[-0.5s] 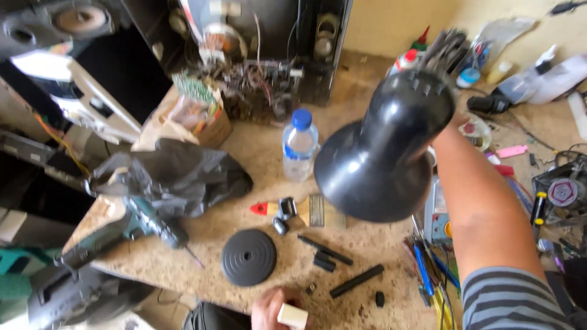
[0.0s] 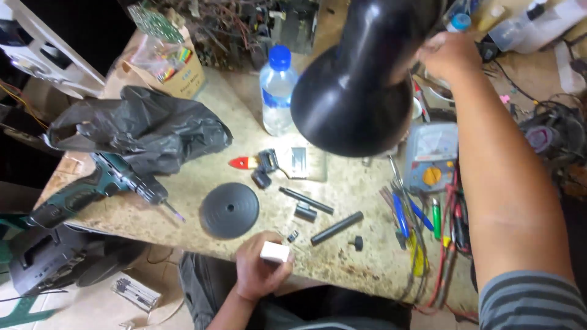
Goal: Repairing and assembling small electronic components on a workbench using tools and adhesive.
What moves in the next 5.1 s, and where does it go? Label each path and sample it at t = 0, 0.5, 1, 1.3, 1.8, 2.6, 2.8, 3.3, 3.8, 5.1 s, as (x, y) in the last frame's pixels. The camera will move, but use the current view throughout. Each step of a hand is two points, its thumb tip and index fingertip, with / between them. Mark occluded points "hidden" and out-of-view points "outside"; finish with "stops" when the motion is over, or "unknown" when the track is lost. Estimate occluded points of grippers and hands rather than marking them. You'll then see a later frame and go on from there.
orange and white glue box: (275, 252) (281, 237) (286, 273) (298, 329) (299, 319) (301, 318) (299, 321) (309, 320) (305, 249) (367, 178)
small white glue bottle: hidden hidden hidden hidden hidden hidden hidden hidden (389, 285) (312, 283)
small white glue cap: hidden hidden hidden hidden hidden hidden hidden hidden (426, 291) (356, 211)
left hand: (293, 255)/(283, 244) (295, 250)/(277, 242) (299, 281)/(285, 269) outside/(289, 327) outside/(293, 322) outside/(292, 322) outside/(295, 320) outside/(303, 317) (318, 275)/(296, 254) (320, 291)/(321, 275)
right hand: (417, 54)/(426, 53) (358, 158)/(355, 114) (290, 292)/(288, 279) outside/(297, 328) outside outside outside outside (415, 297)/(413, 286) (360, 212)/(359, 205)

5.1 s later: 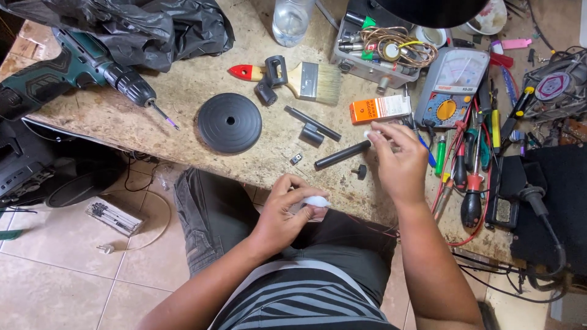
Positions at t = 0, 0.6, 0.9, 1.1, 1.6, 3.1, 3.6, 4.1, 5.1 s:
small white glue bottle: (316, 202) (321, 188) (336, 186) (339, 181) (299, 168) (288, 170) (291, 163) (294, 167) (287, 169)
small white glue cap: (369, 135) (356, 127) stops
tiny black part with metal nut: (296, 159) (296, 159) (296, 159) (297, 157) (253, 170) (254, 167) (256, 168) (259, 167) (261, 169)
left hand: (323, 210)/(325, 195) (320, 195)/(310, 173) (305, 182)/(296, 163) (298, 167)/(295, 156) (250, 170)/(252, 159) (257, 170)/(251, 158) (259, 171)/(253, 159) stops
right hand: (372, 136)/(372, 128) (329, 191)/(332, 172) (334, 189)/(332, 178) (337, 187)/(336, 173) (295, 178)/(296, 168) (285, 172)/(285, 169) (292, 162)/(289, 157) (288, 175)/(289, 161) (278, 174)/(283, 162)

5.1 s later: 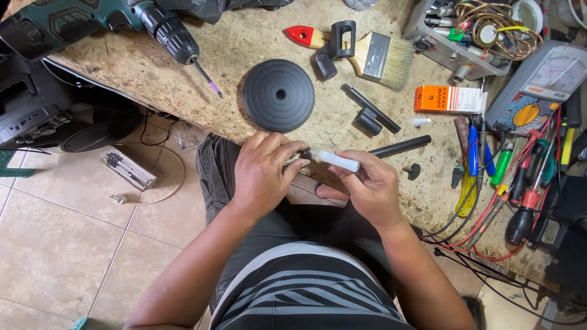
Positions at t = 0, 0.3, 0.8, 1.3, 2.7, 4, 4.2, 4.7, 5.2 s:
small white glue bottle: (338, 161) (340, 162) (338, 162) (361, 168) (335, 174) (428, 191) (432, 187) stops
tiny black part with metal nut: (305, 154) (304, 154) (305, 155) (306, 158) (305, 162) (316, 154) (336, 149) (344, 144) (343, 142)
left hand: (307, 161)/(305, 146) (307, 161)/(304, 147) (306, 161)/(304, 148) (311, 165)/(310, 151) (310, 166)/(312, 153) (322, 161)/(319, 147) (336, 158)/(337, 142) (342, 155)/(347, 137) (347, 159)/(346, 129)
right hand: (327, 166)/(335, 152) (326, 166)/(335, 153) (327, 166)/(334, 154) (351, 173)/(362, 162) (330, 178)/(335, 168) (414, 198)/(432, 189) (419, 191)/(437, 180) (417, 185)/(434, 180) (421, 185)/(436, 180)

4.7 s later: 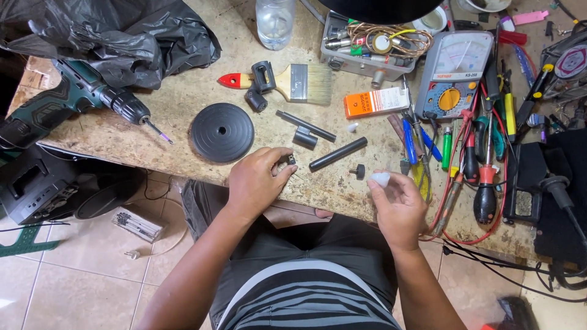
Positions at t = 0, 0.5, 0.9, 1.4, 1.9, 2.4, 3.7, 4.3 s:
small white glue bottle: (380, 180) (381, 178) (333, 205) (283, 193) (295, 188) (302, 202) (334, 76) (346, 73)
small white glue cap: (352, 126) (352, 126) (352, 126) (337, 148) (319, 176) hidden hidden hidden
left hand: (291, 170)/(291, 153) (297, 173)/(289, 146) (333, 216)/(334, 194) (289, 199)/(288, 188) (295, 197)/(296, 185) (300, 211)/(300, 199) (336, 92)/(335, 82) (345, 89)/(338, 73)
right hand: (368, 183)/(382, 175) (371, 182)/(384, 175) (331, 208)/(338, 195) (348, 132)/(349, 122) (320, 174)/(316, 165) (315, 197)/(309, 195) (404, 159)/(415, 148) (459, 174)/(470, 165)

